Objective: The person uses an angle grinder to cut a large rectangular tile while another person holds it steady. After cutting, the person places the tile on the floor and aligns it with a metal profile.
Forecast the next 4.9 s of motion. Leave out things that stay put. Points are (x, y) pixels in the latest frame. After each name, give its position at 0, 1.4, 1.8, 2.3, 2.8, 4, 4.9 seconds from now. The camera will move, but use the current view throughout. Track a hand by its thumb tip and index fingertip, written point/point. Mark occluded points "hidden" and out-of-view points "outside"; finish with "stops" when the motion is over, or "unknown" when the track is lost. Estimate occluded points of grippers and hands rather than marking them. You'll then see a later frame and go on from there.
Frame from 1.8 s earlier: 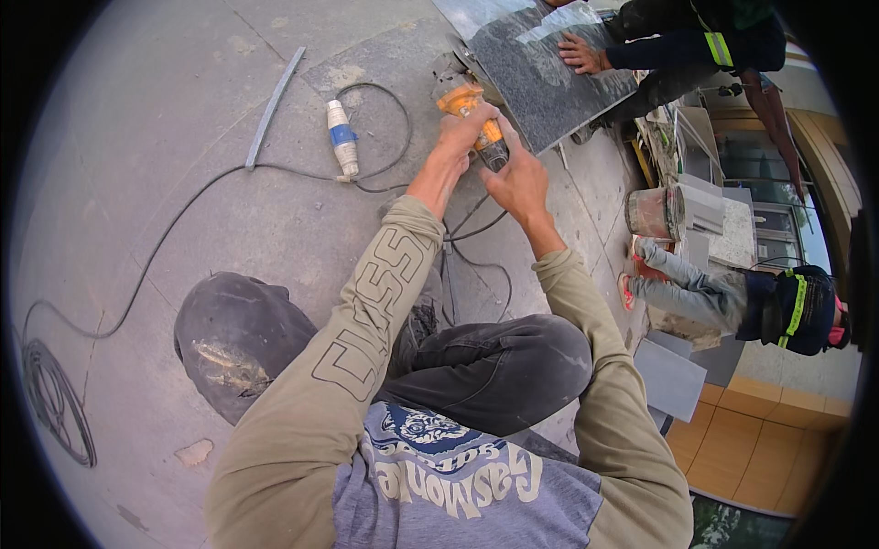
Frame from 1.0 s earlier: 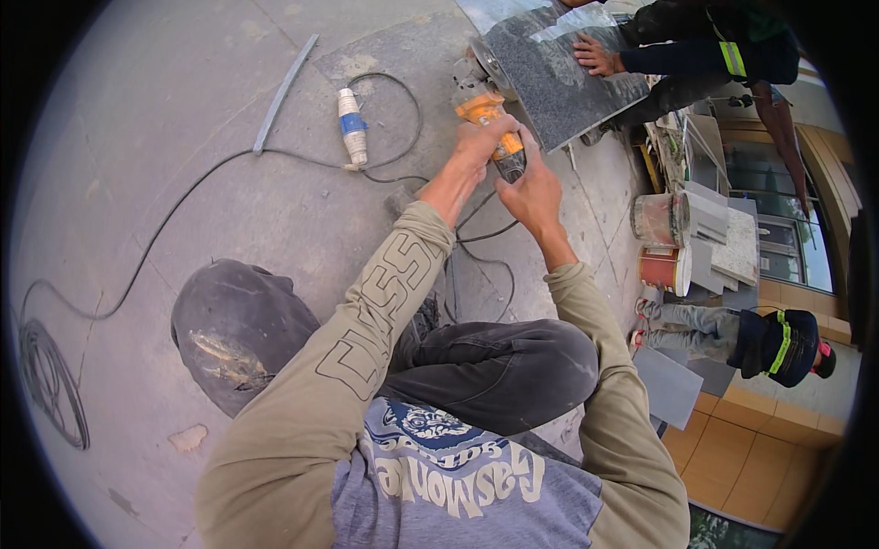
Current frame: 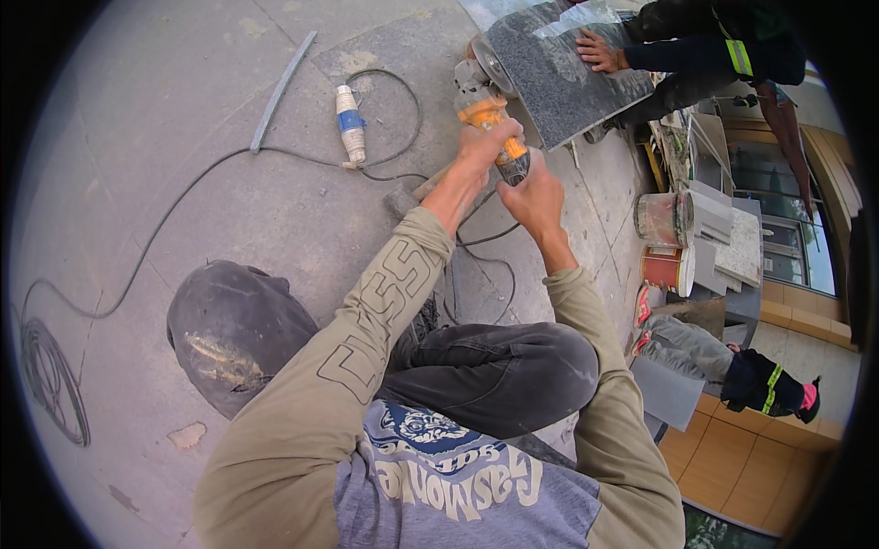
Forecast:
orange angle grinder: (490, 122) (487, 119) (492, 127) (493, 127) (489, 116) (493, 126) (498, 141)
left hand: (519, 128)/(512, 126) (516, 120)/(508, 117) (521, 133)/(511, 128) (521, 131)/(513, 127) (516, 115)/(508, 112) (522, 130)/(514, 125) (527, 147)/(519, 144)
right hand: (503, 182)/(522, 158) (501, 177)/(521, 156) (506, 188)/(524, 162) (507, 186)/(525, 161) (503, 174)/(523, 151) (508, 185)/(525, 161) (512, 200)/(531, 170)

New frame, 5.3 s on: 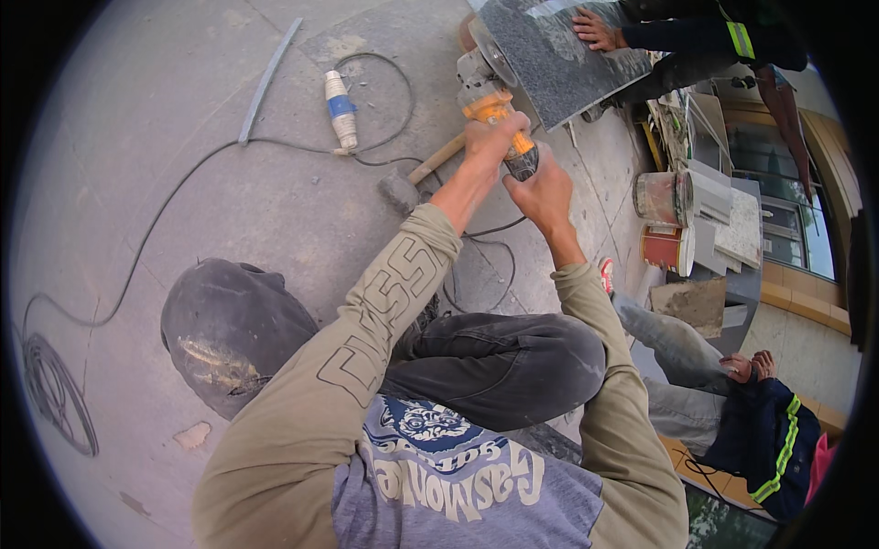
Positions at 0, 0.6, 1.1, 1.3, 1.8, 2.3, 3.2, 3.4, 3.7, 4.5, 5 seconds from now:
orange angle grinder: (494, 117) (488, 101) (500, 122) (503, 127) (500, 121) (493, 103) (507, 131) (508, 136) (510, 138) (508, 126) (508, 123)
left hand: (525, 121)/(516, 117) (517, 103)/(507, 102) (529, 129)/(521, 126) (531, 134)/(521, 130) (530, 125)/(522, 122) (521, 107)/(512, 105) (538, 140)/(525, 134) (538, 147)/(525, 140) (542, 149)/(529, 143) (538, 136)/(526, 129) (537, 129)/(528, 125)
right hand: (510, 176)/(529, 146) (504, 161)/(522, 137) (515, 183)/(535, 153) (517, 186)/(534, 159) (516, 178)/(533, 151) (509, 164)/(526, 140) (521, 190)/(538, 165) (521, 195)/(538, 169) (524, 197)/(540, 171) (522, 185)/(539, 161) (521, 181)/(539, 156)

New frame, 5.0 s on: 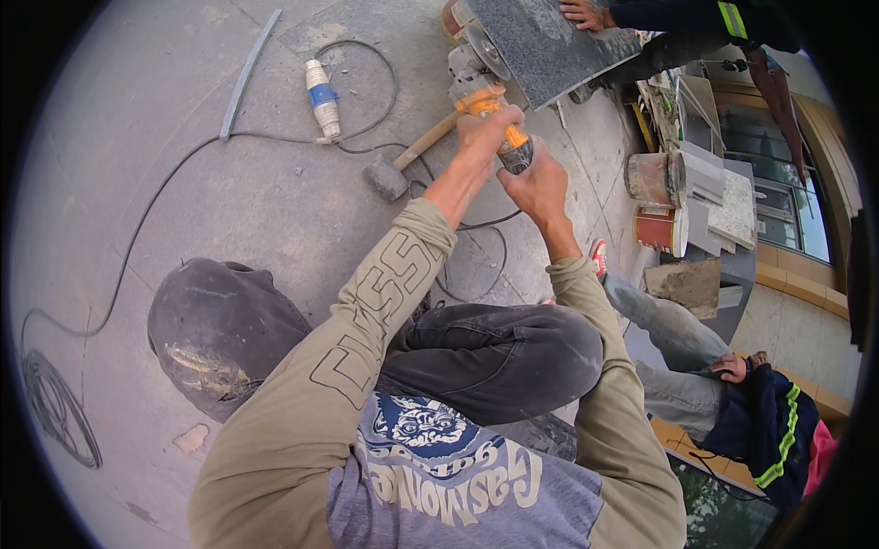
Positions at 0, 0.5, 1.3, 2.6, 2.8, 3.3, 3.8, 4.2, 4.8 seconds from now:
orange angle grinder: (488, 110) (484, 96) (489, 114) (491, 120) (490, 115) (485, 103) (496, 127) (491, 114) (496, 129)
left hand: (518, 115)/(508, 111) (516, 101)/(506, 99) (520, 123)/(511, 116) (526, 132)/(514, 126) (524, 126)/(512, 120) (519, 105)/(510, 104) (527, 131)/(516, 128) (523, 116)/(512, 112) (529, 135)/(517, 130)
right hand: (504, 169)/(522, 143) (502, 159)/(519, 134) (505, 173)/(523, 144) (511, 181)/(529, 153) (510, 175)/(528, 149) (504, 165)/(523, 138) (513, 188)/(532, 159) (510, 175)/(527, 150) (516, 188)/(533, 161)

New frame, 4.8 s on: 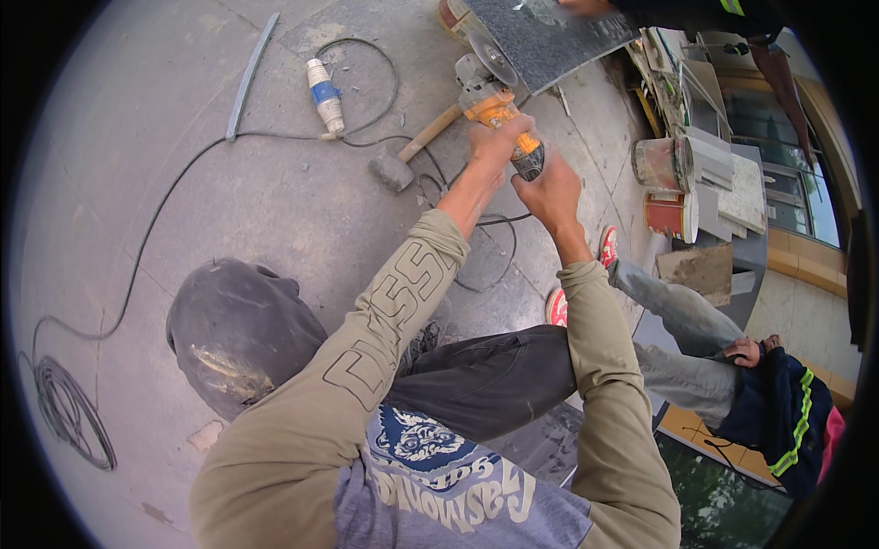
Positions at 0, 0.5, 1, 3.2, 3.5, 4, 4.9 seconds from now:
left hand: (530, 121)/(518, 117) (527, 106)/(517, 104) (520, 100)/(511, 98) (538, 129)/(528, 127) (535, 122)/(526, 120) (532, 110)/(523, 107) (538, 128)/(528, 124)

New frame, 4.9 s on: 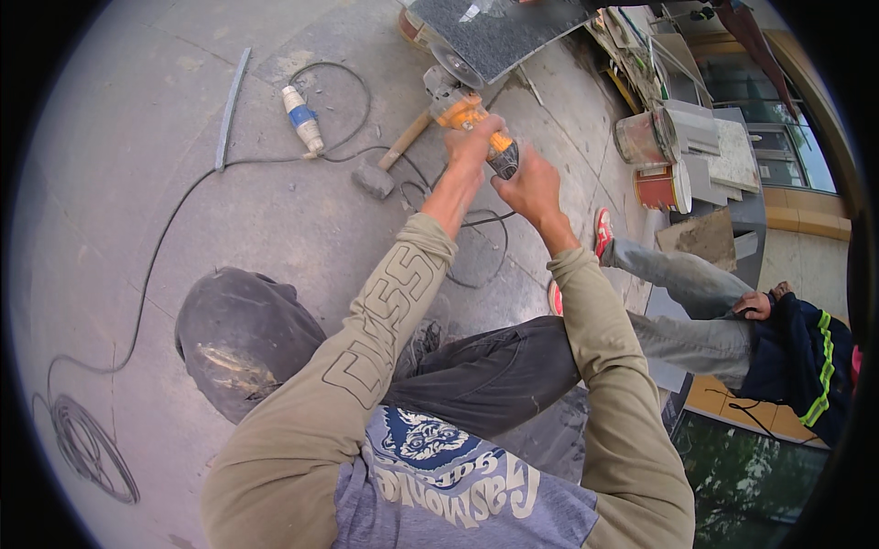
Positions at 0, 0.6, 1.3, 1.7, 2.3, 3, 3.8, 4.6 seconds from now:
orange angle grinder: (470, 121) (466, 115) (459, 106) (468, 119) (473, 126) (471, 124) (468, 120) (467, 115)
left hand: (499, 121)/(491, 120) (498, 114)/(488, 113) (489, 102)/(481, 101) (498, 119)/(489, 118) (503, 129)/(494, 128) (501, 124)/(492, 124) (500, 121)/(491, 121) (499, 115)/(489, 113)

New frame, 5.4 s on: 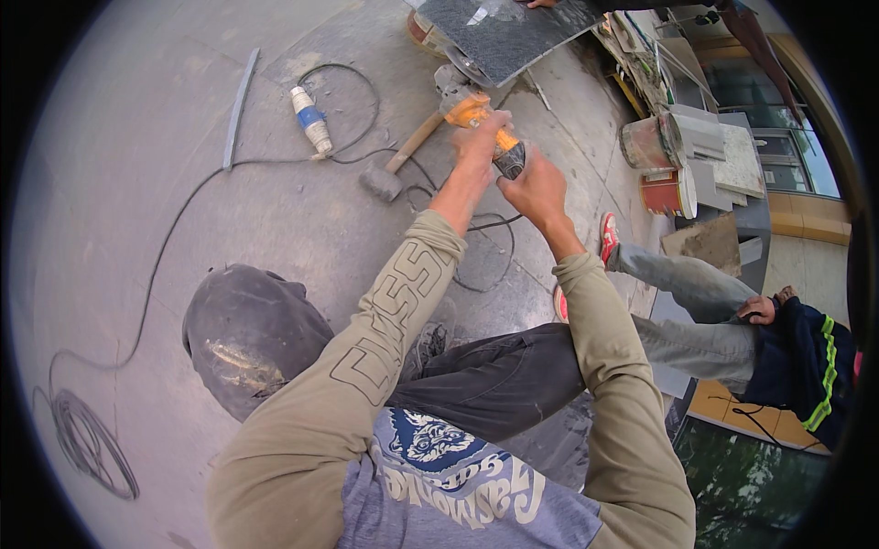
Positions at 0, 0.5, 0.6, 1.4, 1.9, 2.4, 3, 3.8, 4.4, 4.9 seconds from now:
orange angle grinder: (477, 121) (483, 127) (483, 127) (490, 133) (487, 132) (484, 127) (480, 122) (486, 130) (488, 130) (481, 122)
left hand: (506, 114)/(498, 114) (513, 126)/(504, 125) (513, 126)/(504, 125) (519, 136)/(510, 134) (518, 134)/(507, 131) (514, 126)/(506, 126) (510, 120)/(502, 119) (515, 130)/(507, 127) (516, 132)/(508, 130) (512, 122)/(505, 122)
right hand: (506, 177)/(518, 151) (515, 185)/(526, 156) (515, 185)/(526, 157) (521, 190)/(532, 165) (518, 188)/(531, 164) (516, 184)/(530, 160) (512, 179)/(527, 159) (518, 188)/(531, 164) (521, 188)/(533, 165) (515, 182)/(528, 158)

